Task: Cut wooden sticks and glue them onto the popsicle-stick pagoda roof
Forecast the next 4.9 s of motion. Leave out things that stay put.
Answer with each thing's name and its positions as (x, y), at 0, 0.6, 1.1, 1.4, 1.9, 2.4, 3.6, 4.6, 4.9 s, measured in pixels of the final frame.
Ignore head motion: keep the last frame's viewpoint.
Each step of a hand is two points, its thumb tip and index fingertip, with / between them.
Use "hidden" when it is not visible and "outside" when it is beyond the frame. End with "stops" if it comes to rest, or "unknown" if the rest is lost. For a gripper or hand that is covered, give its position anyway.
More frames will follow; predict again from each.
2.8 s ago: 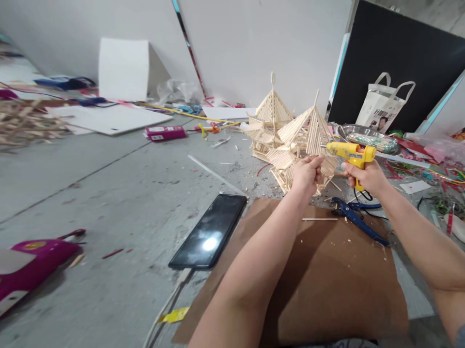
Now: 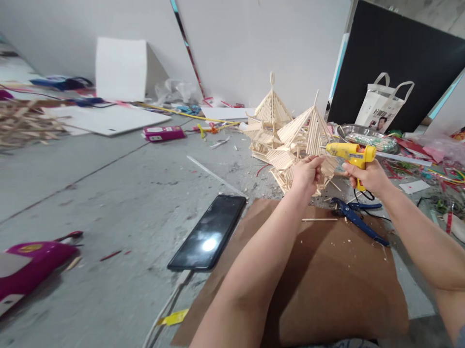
yellow hot glue gun: hidden hidden hidden hidden hidden hidden (399, 195) (372, 194) (372, 194)
left hand: (243, 160)/(234, 166) (243, 161)/(235, 166) (243, 161)/(234, 166) (243, 161)/(234, 166) (242, 162)/(235, 166) (243, 162)/(236, 167) (271, 180)/(270, 188) (258, 219)/(256, 224) (258, 206)/(260, 208)
right hand: (258, 171)/(262, 176) (257, 167)/(261, 172) (258, 169)/(262, 173) (258, 170)/(262, 175) (261, 169)/(263, 173) (262, 169)/(265, 174) (289, 188)/(290, 194) unknown

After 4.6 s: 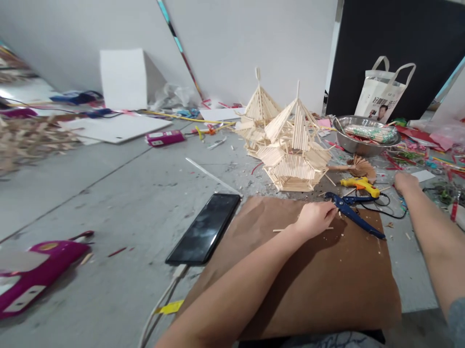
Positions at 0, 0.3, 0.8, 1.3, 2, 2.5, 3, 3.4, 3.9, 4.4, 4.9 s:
short wooden stick: hidden (393, 155) (331, 149) (315, 144) stops
left hand: (251, 214)/(250, 219) (250, 201)/(253, 202) (234, 156)/(238, 162) (227, 160)/(231, 169) (231, 157)/(232, 166) stops

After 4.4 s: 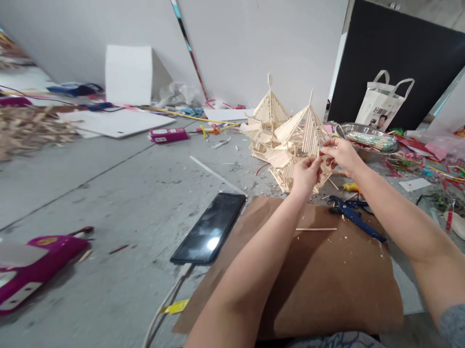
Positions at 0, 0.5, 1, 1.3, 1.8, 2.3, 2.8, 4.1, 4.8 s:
short wooden stick: (318, 152) (318, 151) (318, 151) (317, 151) (317, 151) (317, 151) (317, 150) (353, 178) (321, 221)
left hand: (239, 162)/(239, 170) (239, 161)/(238, 171) (240, 159)/(238, 170) (240, 158)/(238, 170) (239, 158)/(238, 167) (239, 159)/(239, 167) (239, 159)/(239, 168) (264, 182)/(263, 187) (234, 220)/(231, 226)
right hand: (238, 155)/(242, 152) (237, 157)/(240, 154) (237, 155)/(239, 154) (237, 155)/(239, 155) (236, 155)/(240, 154) (236, 155)/(241, 150) (236, 154)/(241, 150) (270, 179)/(269, 175) (266, 212)/(262, 211)

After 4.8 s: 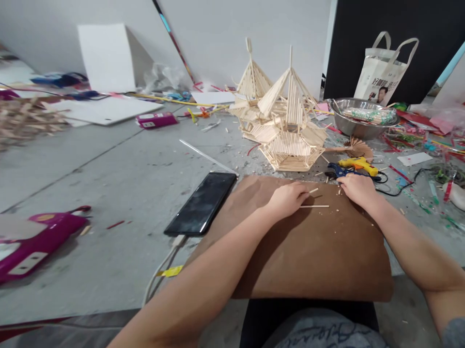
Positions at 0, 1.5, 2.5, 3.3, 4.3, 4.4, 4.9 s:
short wooden stick: (312, 191) (307, 184) stops
short wooden stick: hidden (320, 179) (311, 172) (318, 125) (307, 114) (307, 113) (311, 117)
left hand: (225, 197)/(223, 203) (222, 193)/(224, 195) (226, 180)/(224, 186) (230, 142)/(229, 145) (225, 130)/(228, 136) (225, 131)/(227, 136) (224, 130)/(227, 139)
right hand: (259, 189)/(255, 188) (240, 181)/(242, 180) (229, 177)/(231, 174) (229, 128)/(232, 129) (221, 123)/(224, 118) (221, 123)/(224, 118) (235, 124)/(239, 120)

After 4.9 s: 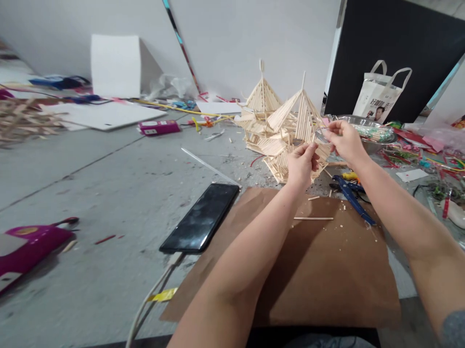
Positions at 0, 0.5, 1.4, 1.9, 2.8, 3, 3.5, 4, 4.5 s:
blue cutting pliers: (348, 193) (348, 194) (341, 185) (355, 185) (329, 194) (322, 199) stops
short wooden stick: (315, 139) (321, 190) (331, 208) (326, 203) (313, 197) (313, 197) (309, 198) (307, 199) (305, 202)
left hand: (233, 146)/(234, 155) (240, 194)/(239, 199) (255, 215)/(257, 217) (253, 212)/(254, 213) (241, 202)/(243, 204) (238, 202)/(241, 204) (240, 204)/(240, 211) stops
right hand: (243, 141)/(246, 138) (264, 204)/(270, 201) (266, 203)/(259, 197) (264, 200)/(265, 197) (260, 211)/(256, 191) (259, 218)/(250, 196) (258, 218)/(251, 198) (258, 218)/(253, 202) (258, 217)/(255, 206)

